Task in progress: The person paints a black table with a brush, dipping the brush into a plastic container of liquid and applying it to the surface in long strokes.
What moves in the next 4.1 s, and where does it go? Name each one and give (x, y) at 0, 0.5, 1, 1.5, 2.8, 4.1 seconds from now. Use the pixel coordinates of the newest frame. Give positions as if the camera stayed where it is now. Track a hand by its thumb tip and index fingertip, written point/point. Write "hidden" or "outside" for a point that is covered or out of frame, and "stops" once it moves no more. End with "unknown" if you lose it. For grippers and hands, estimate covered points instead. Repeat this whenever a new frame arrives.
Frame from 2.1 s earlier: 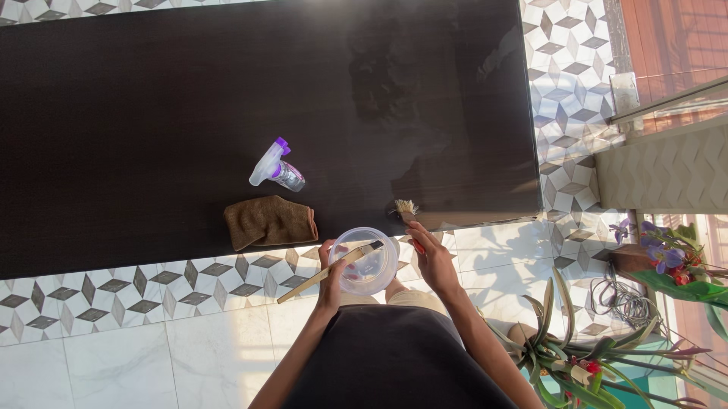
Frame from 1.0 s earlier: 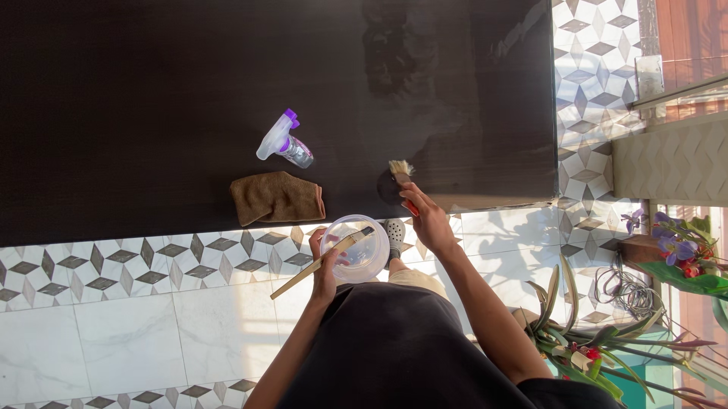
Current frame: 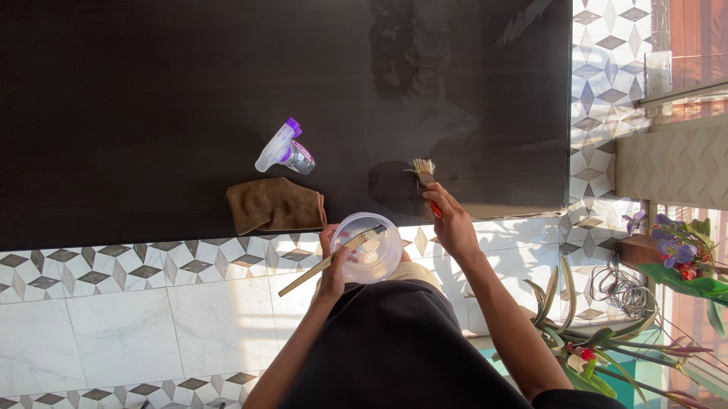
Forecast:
red-handled paintbrush: (429, 185) (435, 185) (442, 179) (454, 173) (466, 140) (451, 93)
clear round plastic container: (366, 247) (377, 234) (388, 225) (400, 216) (397, 202) (360, 181)
long wooden-handled paintbrush: (332, 260) (342, 248) (352, 239) (365, 229) (362, 217) (326, 199)
left hand: (345, 248)/(339, 227) (356, 236)/(349, 213) (367, 226)/(359, 205) (379, 216)/(370, 195) (375, 202)/(366, 182) (338, 184)/(332, 168)
right hand: (431, 205)/(428, 194) (442, 207)/(434, 195) (448, 202)/(440, 189) (460, 197)/(454, 184) (468, 158)/(464, 150) (451, 111)/(449, 101)

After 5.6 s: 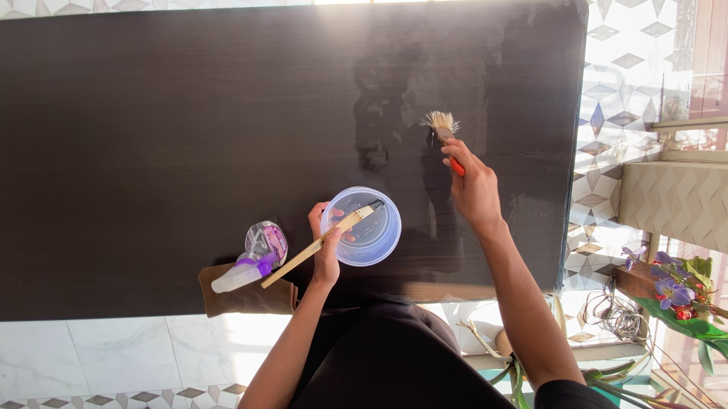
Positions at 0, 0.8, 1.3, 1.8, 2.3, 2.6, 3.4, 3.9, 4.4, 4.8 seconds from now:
red-handled paintbrush: (447, 140) (422, 130) (419, 116) (421, 103) (430, 70) (405, 46) (398, 28) (385, 52) (378, 83) (392, 99)
clear round plastic container: (362, 226) (363, 213) (358, 204) (354, 195) (354, 186) (354, 185) (359, 195) (362, 211) (363, 223) (365, 231)
long wooden-handled paintbrush: (322, 244) (324, 232) (319, 222) (314, 213) (314, 205) (313, 205) (319, 217) (322, 233) (323, 243) (324, 247)
left hand: (336, 229)/(331, 205) (338, 215)/(331, 192) (333, 206)/(327, 183) (329, 197)/(323, 175) (328, 189)/(323, 166) (327, 187)/(322, 165) (333, 198)/(325, 175) (336, 215)/(329, 190) (337, 226)/(331, 201) (340, 236)/(333, 208)
right hand: (450, 162)/(447, 149) (428, 153)/(422, 139) (429, 142)/(418, 125) (429, 123)/(424, 108) (435, 90)/(431, 77) (409, 73)/(405, 56) (397, 53)/(395, 37) (388, 79)/(383, 62) (384, 109)/(379, 93) (398, 124)/(391, 107)

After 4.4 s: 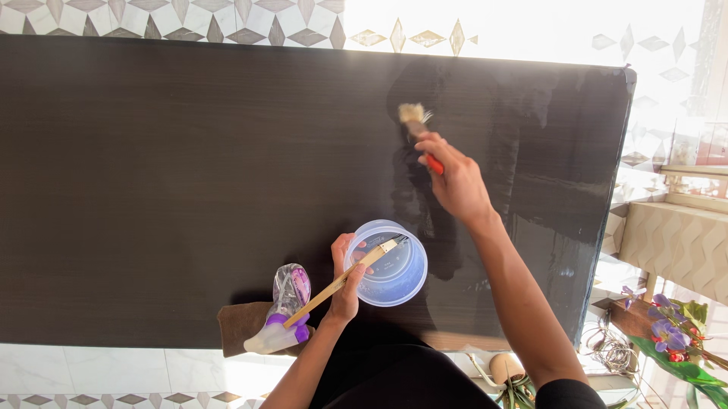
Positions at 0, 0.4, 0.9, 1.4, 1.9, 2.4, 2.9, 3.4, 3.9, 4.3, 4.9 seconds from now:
red-handled paintbrush: (421, 135) (432, 151) (409, 185) (410, 217) (431, 229) (432, 237) (439, 248) (444, 261) (435, 276) (413, 304) (409, 326)
clear round plastic container: (386, 262) (387, 271) (394, 278) (383, 296) (388, 305) (389, 312) (384, 316) (375, 321) (369, 333) (360, 345) (346, 359)
long wooden-handled paintbrush: (345, 279) (344, 284) (357, 290) (345, 315) (352, 324) (354, 332) (350, 334) (341, 340) (333, 346) (323, 356) (310, 365)
left hand: (361, 265)/(354, 236) (362, 275)/(356, 243) (373, 280)/(364, 253) (360, 302)/(351, 273) (367, 311)/(356, 283) (369, 318)/(358, 290) (364, 321)/(353, 296) (355, 327)/(344, 302) (349, 337)/(339, 309) (339, 348)/(330, 319) (327, 362)/(321, 327)
right hand: (424, 160)/(421, 146) (434, 175)/(431, 159) (414, 210)/(410, 199) (417, 238)/(413, 226) (443, 249)/(431, 237) (441, 258)/(433, 246) (443, 264)/(435, 256) (446, 278)/(443, 270) (436, 292)/(432, 283) (420, 325)/(412, 313) (414, 346)/(408, 334)

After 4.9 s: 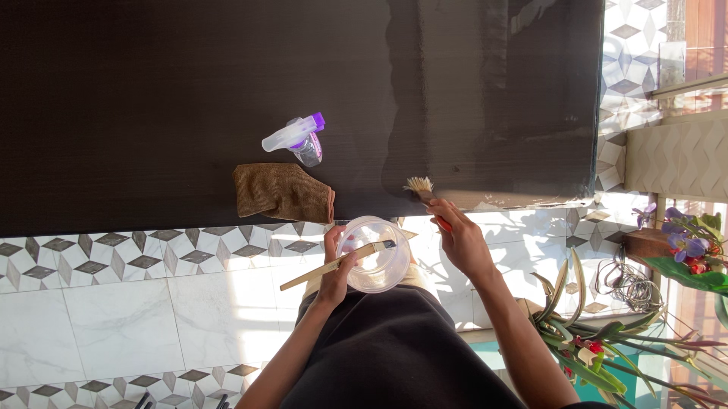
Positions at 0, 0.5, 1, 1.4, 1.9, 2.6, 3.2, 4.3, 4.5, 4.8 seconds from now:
red-handled paintbrush: (430, 202) (439, 212) (476, 216) (478, 216) (519, 203) (527, 208) (548, 190) (543, 140) (515, 115) (522, 105)
clear round plastic container: (373, 253) (370, 258) (388, 257) (400, 251) (433, 248) (447, 247) (449, 238) (453, 203) (454, 197) (450, 185)
long wooden-handled paintbrush: (338, 264) (333, 268) (353, 270) (366, 270) (400, 262) (414, 261) (416, 251) (419, 217) (420, 211) (416, 200)
left hand: (354, 255)/(344, 229) (350, 260)/(341, 231) (370, 259)/(357, 233) (381, 255)/(367, 232) (416, 250)/(401, 226) (430, 249)/(415, 224) (432, 239)/(418, 217) (434, 204)/(421, 184) (435, 198)/(422, 178) (431, 187)/(417, 166)
right hand: (438, 221)/(430, 210) (443, 234)/(437, 222) (479, 236)/(476, 224) (483, 238)/(478, 226) (517, 221)/(517, 209) (529, 226)/(528, 213) (544, 206)/(546, 197) (540, 157)/(540, 148) (512, 136)/(513, 125) (520, 122)/(520, 112)

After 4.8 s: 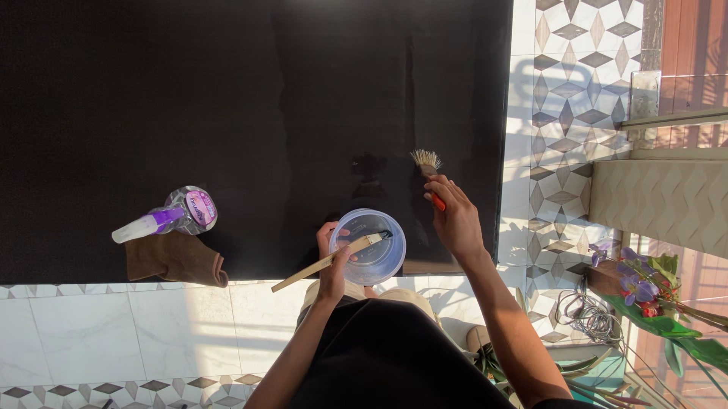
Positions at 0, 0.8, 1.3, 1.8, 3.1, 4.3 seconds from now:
red-handled paintbrush: (431, 178) (422, 153) (430, 117) (421, 95) (420, 52) (386, 18)
clear round plastic container: (367, 247) (368, 229) (369, 212) (375, 194) (366, 154) (366, 151)
long wooden-handled paintbrush: (331, 261) (330, 244) (331, 228) (337, 211) (326, 170) (323, 166)
left hand: (345, 249)/(337, 224) (345, 230)/(336, 205) (347, 215)/(338, 189) (352, 197)/(342, 173) (343, 155)/(334, 133) (340, 151)/(333, 128)
right hand: (429, 196)/(429, 186) (419, 169)/(420, 160) (426, 137)/(427, 127) (419, 115)/(420, 106) (418, 74)/(418, 63) (385, 41)/(386, 29)

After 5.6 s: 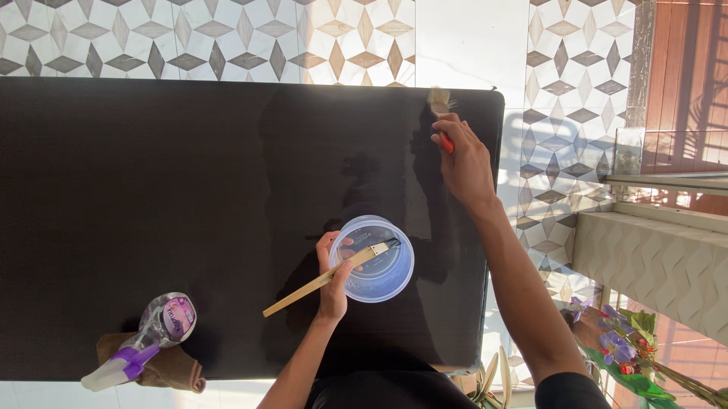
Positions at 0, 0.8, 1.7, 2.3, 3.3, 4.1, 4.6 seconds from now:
red-handled paintbrush: (442, 118) (488, 118) (477, 176) (454, 237) (445, 290) (434, 321) (450, 333)
clear round plastic container: (372, 259) (399, 266) (407, 281) (391, 306) (359, 332) (358, 340) (370, 352)
long wooden-handled paintbrush: (331, 276) (360, 286) (369, 301) (352, 323) (320, 344) (320, 348) (335, 360)
left hand: (348, 262)/(339, 233) (377, 271)/(364, 241) (385, 287)/(372, 258) (368, 309)/(359, 282) (337, 334)/(330, 306) (338, 341)/(331, 311) (350, 354)/(343, 323)
right hand: (435, 136)/(438, 125) (481, 137)/(482, 128) (476, 198)/(475, 186) (455, 255)/(454, 246) (443, 303)/(443, 296) (431, 338)/(433, 329) (448, 346)/(448, 339)

